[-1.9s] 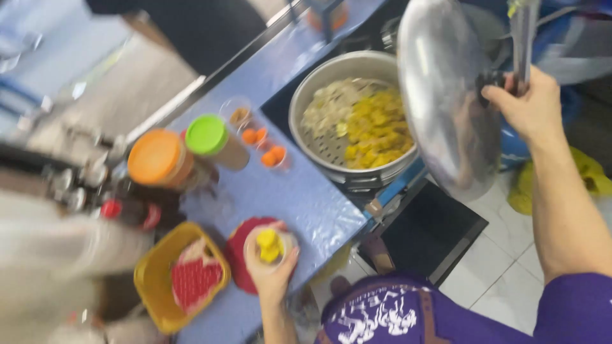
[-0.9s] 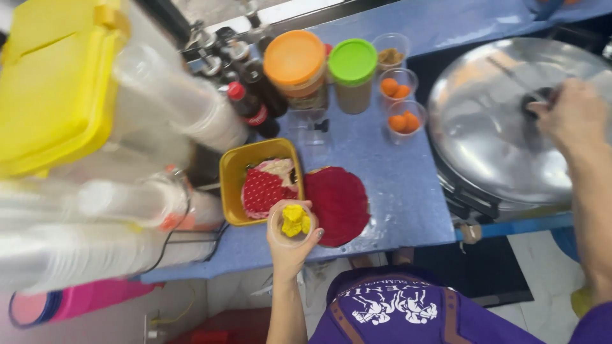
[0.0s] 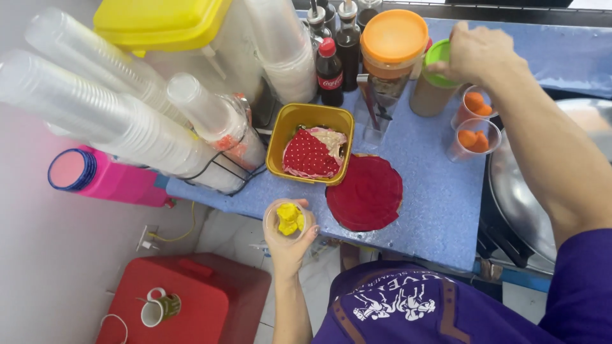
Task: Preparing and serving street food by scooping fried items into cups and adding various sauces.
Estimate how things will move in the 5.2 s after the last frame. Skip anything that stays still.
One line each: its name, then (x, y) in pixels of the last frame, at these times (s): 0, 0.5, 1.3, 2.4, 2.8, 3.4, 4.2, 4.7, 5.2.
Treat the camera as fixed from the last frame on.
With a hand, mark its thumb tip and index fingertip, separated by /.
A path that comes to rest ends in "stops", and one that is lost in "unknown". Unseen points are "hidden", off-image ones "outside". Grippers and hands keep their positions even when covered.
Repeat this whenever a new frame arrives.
clear cup of yellow dumplings: (288, 221) (304, 211) (409, 110) (431, 96) (432, 115) (361, 153) (388, 126) (373, 67) (377, 69)
round green lid: (440, 63) (387, 183) (375, 192) stops
round orange lid: (395, 35) (395, 35) (395, 35) (395, 35) (395, 35) (391, 36) (450, 69) stops
black spoon: (382, 114) (382, 114) (493, 46) (481, 73) (488, 65) (391, 114) stops
long metal spoon: hidden hidden hidden hidden hidden hidden (407, 43) (399, 19) (431, 7)
left hand: (319, 226)/(295, 208) (332, 216)/(299, 189) (429, 132)/(408, 98) (450, 106)/(427, 79) (450, 128)/(426, 97) (386, 161)/(354, 132) (405, 142)/(385, 101) (389, 77)/(365, 53) (395, 78)/(369, 54)
right hand: (428, 61)/(463, 41) (393, 200)/(383, 160) (504, 33)/(511, 33) (510, 64)/(509, 67) (510, 60)/(509, 60) (389, 66)/(392, 61) (416, 43)/(419, 41) (424, 5)/(417, 6) outside

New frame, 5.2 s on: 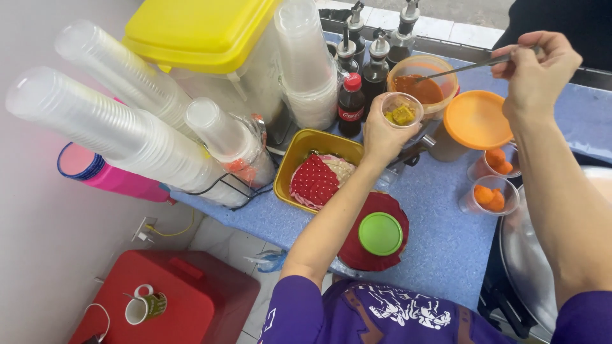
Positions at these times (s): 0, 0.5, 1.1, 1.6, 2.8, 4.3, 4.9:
clear cup of yellow dumplings: (402, 113) (402, 114) (402, 113) (382, 128) (445, 215) (451, 223) (452, 224)
long metal spoon: (469, 67) (469, 79) (462, 84) (443, 86) (421, 76) stops
dark sauce bottle with metal spout: (402, 43) (402, 43) (402, 43) (402, 43) outside (534, 227) (529, 231)
left hand: (419, 125)/(396, 97) (420, 129)/(396, 99) (419, 127)/(398, 98) (404, 141)/(371, 103) (462, 242)/(455, 199) (464, 246)/(460, 206) (464, 249)/(461, 207)
right hand: (518, 58)/(521, 42) (525, 56)/(517, 54) (531, 56)/(533, 53) (463, 65)/(455, 62) outside (532, 241)/(542, 225) (529, 247)/(539, 231)

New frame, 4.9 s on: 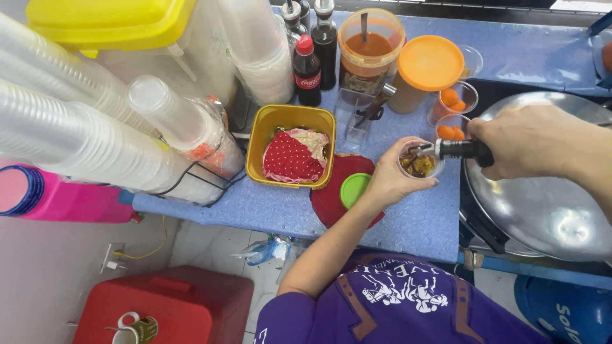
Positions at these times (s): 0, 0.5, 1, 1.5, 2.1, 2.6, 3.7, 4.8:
clear cup of yellow dumplings: (420, 161) (411, 150) (430, 127) (294, 142) (284, 142) (292, 172) (329, 170) outside
round green lid: (356, 190) (356, 190) (356, 190) (356, 190) (356, 190) (356, 190) (433, 62) hidden
round orange lid: (430, 62) (430, 62) (430, 62) (430, 62) (430, 62) (370, 35) (378, 30) (378, 30)
dark sauce bottle with metal spout: (486, 151) (500, 165) (531, 103) outside (348, 2) (348, 2) (348, 2) hidden
left hand: (435, 180)/(424, 143) (428, 173)/(419, 134) (449, 156)/(437, 99) (325, 147)/(288, 117) (314, 143)/(280, 118) (320, 176)/(288, 149) (356, 183)/(332, 145) outside
right hand: (488, 164)/(494, 148) (479, 189)/(479, 166) (516, 87)/(507, 64) outside (404, 62)/outside (364, 70)/(375, 4) (416, 85)/(440, 37) outside

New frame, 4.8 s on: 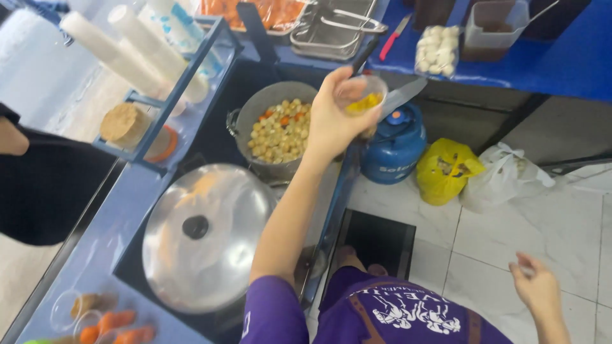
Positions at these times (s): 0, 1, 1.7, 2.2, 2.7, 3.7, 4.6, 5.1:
clear cup of yellow dumplings: (361, 97) outside hidden hidden hidden hidden hidden hidden
left hand: (380, 111)/(355, 73) outside (346, 279)/(333, 277) outside outside outside outside outside
right hand: (508, 261)/(511, 252) (489, 220)/(493, 216) (417, 162)/(409, 158) (353, 263)/(346, 259) outside outside outside outside

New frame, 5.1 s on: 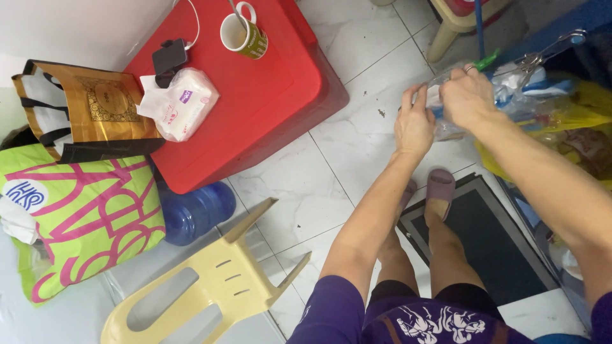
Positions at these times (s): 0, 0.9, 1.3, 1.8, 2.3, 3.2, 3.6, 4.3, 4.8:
small clear plastic bag: (438, 103) (469, 119) (494, 213) outside outside outside outside outside hidden
left hand: (427, 112)/(426, 85) (427, 101)/(422, 82) (484, 182)/(494, 178) outside outside outside outside outside unknown
right hand: (449, 103)/(447, 101) (507, 96)/(506, 99) (518, 216)/(533, 199) outside outside outside outside outside outside

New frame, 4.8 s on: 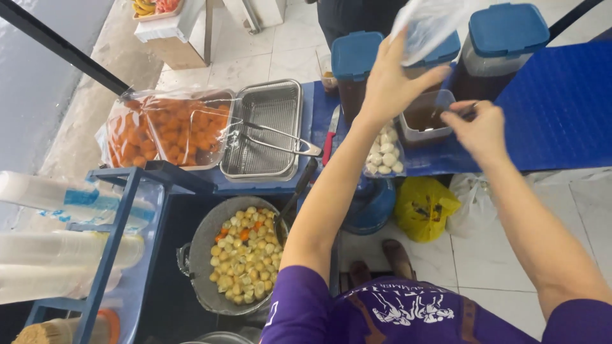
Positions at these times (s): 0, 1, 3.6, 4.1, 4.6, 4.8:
small clear plastic bag: (432, 24) hidden (406, 33) (413, 42) (402, 36) (401, 50)
black ladle with metal handle: (457, 113) (439, 40) hidden (421, 0) (456, 9) (439, 43)
blue flip lid of sauce pitcher: (435, 50) outside stops
left hand: (445, 70)/(411, 23) outside (390, 31)/(396, 29) (418, 19)/(425, 8) (413, 21)/(403, 5) (411, 39)/(396, 9)
right hand: (444, 112)/(451, 109) (470, 26)/(458, 23) unknown

